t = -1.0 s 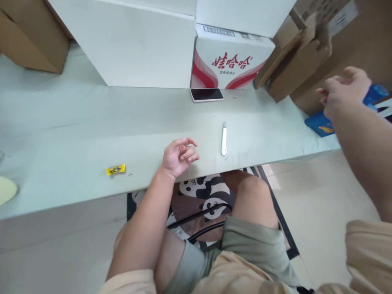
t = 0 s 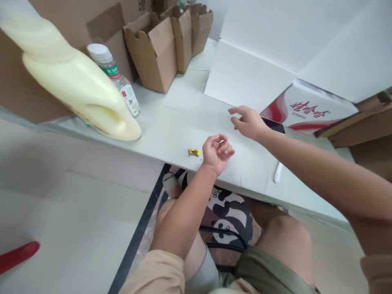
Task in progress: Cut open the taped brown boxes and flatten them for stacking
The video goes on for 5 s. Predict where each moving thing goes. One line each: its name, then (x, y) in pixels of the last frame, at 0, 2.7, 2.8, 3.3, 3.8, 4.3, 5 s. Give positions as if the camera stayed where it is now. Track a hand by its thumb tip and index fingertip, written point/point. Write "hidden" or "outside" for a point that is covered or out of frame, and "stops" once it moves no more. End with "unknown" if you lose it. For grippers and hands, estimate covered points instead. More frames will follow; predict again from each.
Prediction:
small brown cardboard box: (152, 54) (267, 156) (268, 157) (268, 147) (259, 142) (248, 142) (250, 142)
left hand: (220, 136)/(224, 141) (249, 139)/(255, 132) (248, 138)/(254, 132) (226, 128)/(232, 125) (234, 146)/(233, 160) (247, 137)/(253, 132) (246, 137)/(252, 134)
right hand: (233, 120)/(227, 115) (296, 187)/(292, 169) (299, 187)/(301, 167) (295, 184)/(301, 165) (282, 172)/(278, 156) (259, 174)/(259, 161) (282, 187)/(283, 184)

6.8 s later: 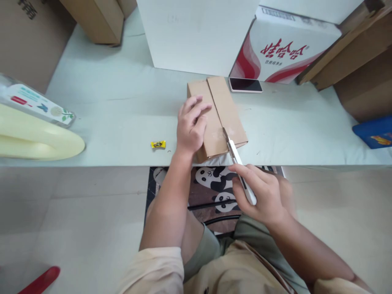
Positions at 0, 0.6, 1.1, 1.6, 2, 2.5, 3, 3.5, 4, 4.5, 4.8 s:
small brown cardboard box: (216, 117) (216, 117) (216, 118) (215, 117) (215, 116) (211, 114) (204, 113) (220, 116) (225, 118) (245, 144) (250, 160)
white utility knife: (240, 169) (248, 180) (254, 175) (261, 170) (259, 144) stops
left hand: (205, 113)/(211, 107) (205, 115)/(211, 108) (205, 116)/(212, 106) (204, 116)/(211, 105) (203, 116)/(209, 105) (197, 114)/(202, 104) (171, 110)/(186, 106) (201, 122)/(199, 109) (197, 117)/(189, 133) (200, 134)/(197, 133) (206, 133)/(201, 135)
right hand: (237, 180)/(228, 171) (240, 188)/(229, 180) unknown

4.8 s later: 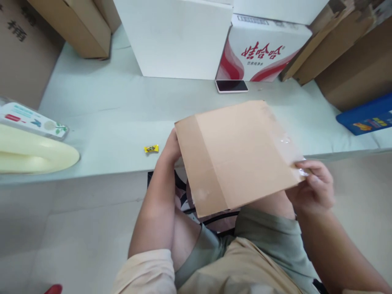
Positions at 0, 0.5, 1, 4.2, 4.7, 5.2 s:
small brown cardboard box: (236, 155) (243, 184) (227, 132) (301, 66) stops
left hand: (194, 134)/(189, 137) (212, 146)/(209, 141) (188, 123)/(186, 123) (193, 94)/(211, 96) (78, 130)/(90, 120) (65, 129)/(82, 120)

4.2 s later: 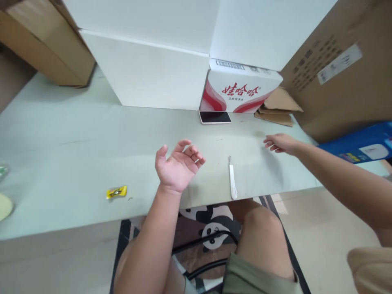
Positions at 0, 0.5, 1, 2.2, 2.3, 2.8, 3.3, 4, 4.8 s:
small brown cardboard box: (52, 45) (52, 45) (52, 45) (199, 153) (194, 157) (188, 163) (203, 168) (200, 163) (201, 164)
left hand: (165, 141)/(185, 144) outside/(3, 194) outside/(6, 182) (126, 178)/(132, 156) (139, 189)/(132, 172) (192, 193)/(179, 185) (233, 266)/(220, 245) (233, 233)/(218, 218) unknown
right hand: (264, 135)/(264, 142) (149, 131)/(148, 133) (2, 57)/outside (246, 196)/(239, 204) (249, 193)/(244, 201) (284, 202)/(272, 205) (309, 194)/(285, 187) (287, 200)/(285, 192) (303, 195)/(282, 184)

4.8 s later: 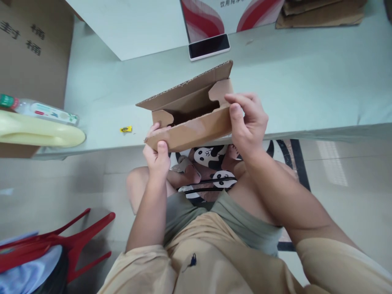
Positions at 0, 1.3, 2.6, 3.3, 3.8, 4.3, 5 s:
small brown cardboard box: (191, 110) (188, 106) (170, 101) (179, 94) (174, 96) (175, 99) (184, 94)
white utility knife: (196, 132) (196, 132) (196, 132) (196, 132) (196, 132) (211, 112) (221, 98)
right hand: (234, 107)/(223, 102) (230, 99)/(228, 88) (218, 97)/(210, 93) (195, 138)/(185, 113) (194, 133)/(181, 120) (218, 113)/(213, 109) (226, 98)/(214, 92)

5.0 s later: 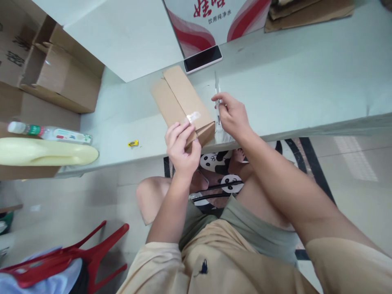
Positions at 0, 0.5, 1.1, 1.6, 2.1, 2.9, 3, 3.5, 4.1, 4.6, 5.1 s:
white utility knife: (218, 105) (229, 104) (210, 153) (203, 154) (204, 158) (206, 150) (206, 150) (205, 156) (201, 152) (206, 159) (227, 146)
left hand: (193, 139)/(195, 128) (194, 141)/(194, 130) (198, 143)/(193, 136) (198, 143)/(192, 135) (197, 143)/(193, 136) (198, 140)/(195, 134) (199, 140)/(194, 135) (199, 140)/(195, 137) (198, 141)/(194, 135) (197, 141)/(194, 136) (193, 144)/(190, 137)
right hand: (222, 105)/(210, 101) (220, 100)/(224, 93) (199, 144)/(197, 146) (198, 146)/(191, 147) (197, 147)/(194, 148) (197, 140)/(191, 137) (198, 139)/(190, 138) (199, 143)/(193, 148) (196, 139)/(189, 140) (198, 143)/(191, 147) (218, 144)/(213, 129)

